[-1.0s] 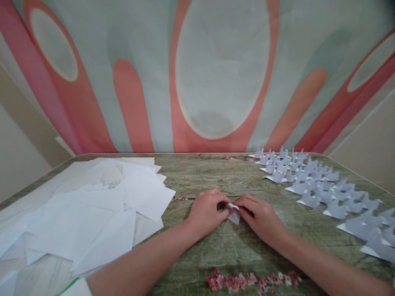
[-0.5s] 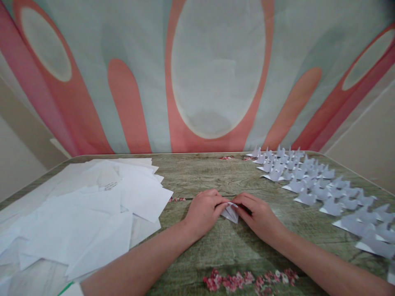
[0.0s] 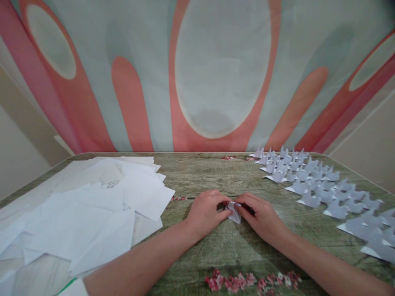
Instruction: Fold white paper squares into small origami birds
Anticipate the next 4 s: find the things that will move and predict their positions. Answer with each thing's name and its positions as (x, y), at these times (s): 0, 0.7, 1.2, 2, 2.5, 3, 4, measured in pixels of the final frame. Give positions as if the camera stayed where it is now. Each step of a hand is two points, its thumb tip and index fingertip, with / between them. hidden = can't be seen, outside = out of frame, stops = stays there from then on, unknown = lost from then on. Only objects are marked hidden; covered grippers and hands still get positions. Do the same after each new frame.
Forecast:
left hand: (233, 212)/(234, 205) (236, 207)/(240, 208) (238, 213)/(239, 212) (235, 211)/(236, 210) (232, 210)/(234, 211) (234, 211)/(234, 212) (230, 206)/(233, 206)

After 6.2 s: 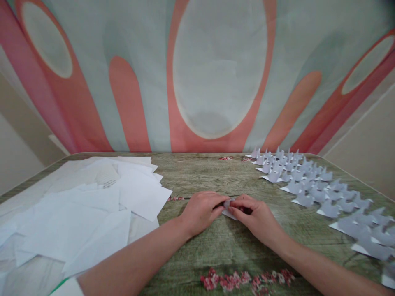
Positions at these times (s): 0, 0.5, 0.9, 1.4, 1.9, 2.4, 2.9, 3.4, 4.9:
right hand: (230, 208)/(226, 209) (232, 205)/(231, 211) (233, 207)/(230, 211) (233, 206)/(231, 209) (232, 211)/(226, 210) (229, 208)/(230, 211) (236, 207)/(234, 208) (239, 209)/(230, 205) (236, 216)/(224, 212)

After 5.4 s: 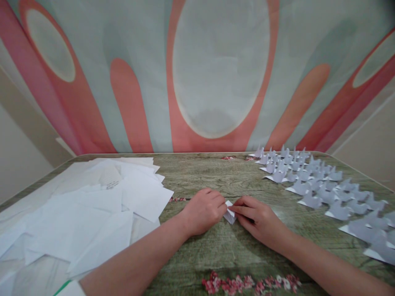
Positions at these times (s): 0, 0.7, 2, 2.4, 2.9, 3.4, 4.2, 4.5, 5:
left hand: (226, 210)/(222, 211) (225, 213)/(223, 212) (227, 215)/(224, 214) (228, 216)/(225, 217) (225, 220)/(227, 218) (227, 225)/(235, 218) (219, 227)/(232, 225) (222, 212)/(227, 207) (226, 208)/(227, 210)

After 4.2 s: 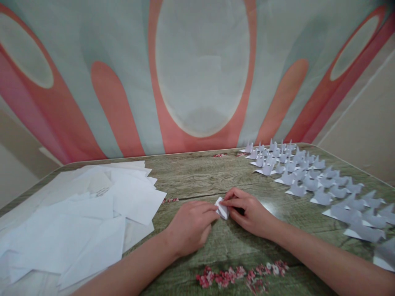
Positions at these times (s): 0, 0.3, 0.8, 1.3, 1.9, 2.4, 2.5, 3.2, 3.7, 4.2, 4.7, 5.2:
left hand: (211, 225)/(223, 221) (214, 210)/(219, 204) (217, 206)/(219, 207) (218, 199)/(221, 203) (229, 218)/(218, 204) (222, 216)/(221, 203) (221, 214)/(221, 202) (219, 203)/(221, 202) (219, 203)/(219, 205) (221, 202)/(220, 202) (219, 197)/(223, 201) (220, 200)/(224, 203)
right hand: (230, 209)/(218, 208) (231, 210)/(219, 206) (227, 205)/(224, 212) (228, 201)/(229, 210) (228, 204)/(226, 211) (228, 203)/(227, 210) stops

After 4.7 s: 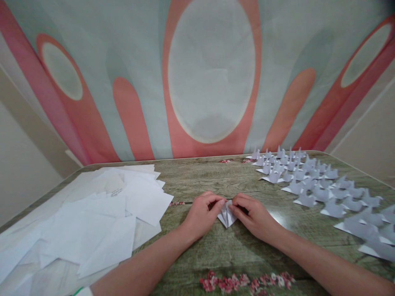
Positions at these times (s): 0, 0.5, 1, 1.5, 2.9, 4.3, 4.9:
small folded white origami paper: (226, 215) (227, 217) (227, 220) (227, 219) (231, 219) stops
left hand: (224, 201)/(228, 206) (225, 205)/(230, 208) (227, 208)/(229, 209) (227, 207)/(230, 211) (226, 215)/(228, 216) (227, 216)/(223, 219) (225, 217)/(223, 221)
right hand: (232, 207)/(235, 216) (231, 208)/(234, 217) (230, 210)/(231, 219) (231, 211)/(232, 220) (233, 210)/(232, 215) (231, 216)/(230, 218) (233, 219)/(233, 224)

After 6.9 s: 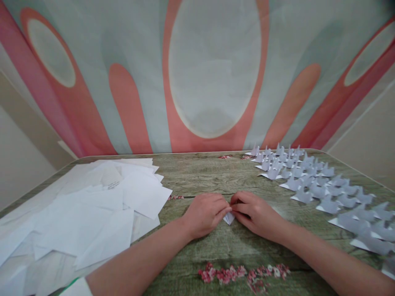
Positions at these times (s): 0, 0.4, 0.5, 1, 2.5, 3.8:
small folded white origami paper: (228, 217) (228, 213) (229, 213) (228, 212) (227, 211) (226, 201)
left hand: (231, 210)/(226, 215) (218, 219)/(231, 216) (217, 219)/(232, 216) (223, 235)/(233, 224) (221, 233)/(231, 227) (221, 204)/(220, 207)
right hand: (234, 212)/(230, 216) (241, 213)/(228, 214) (240, 213)/(228, 214) (239, 213)/(228, 215) (230, 212)/(232, 204) (231, 208)/(232, 209)

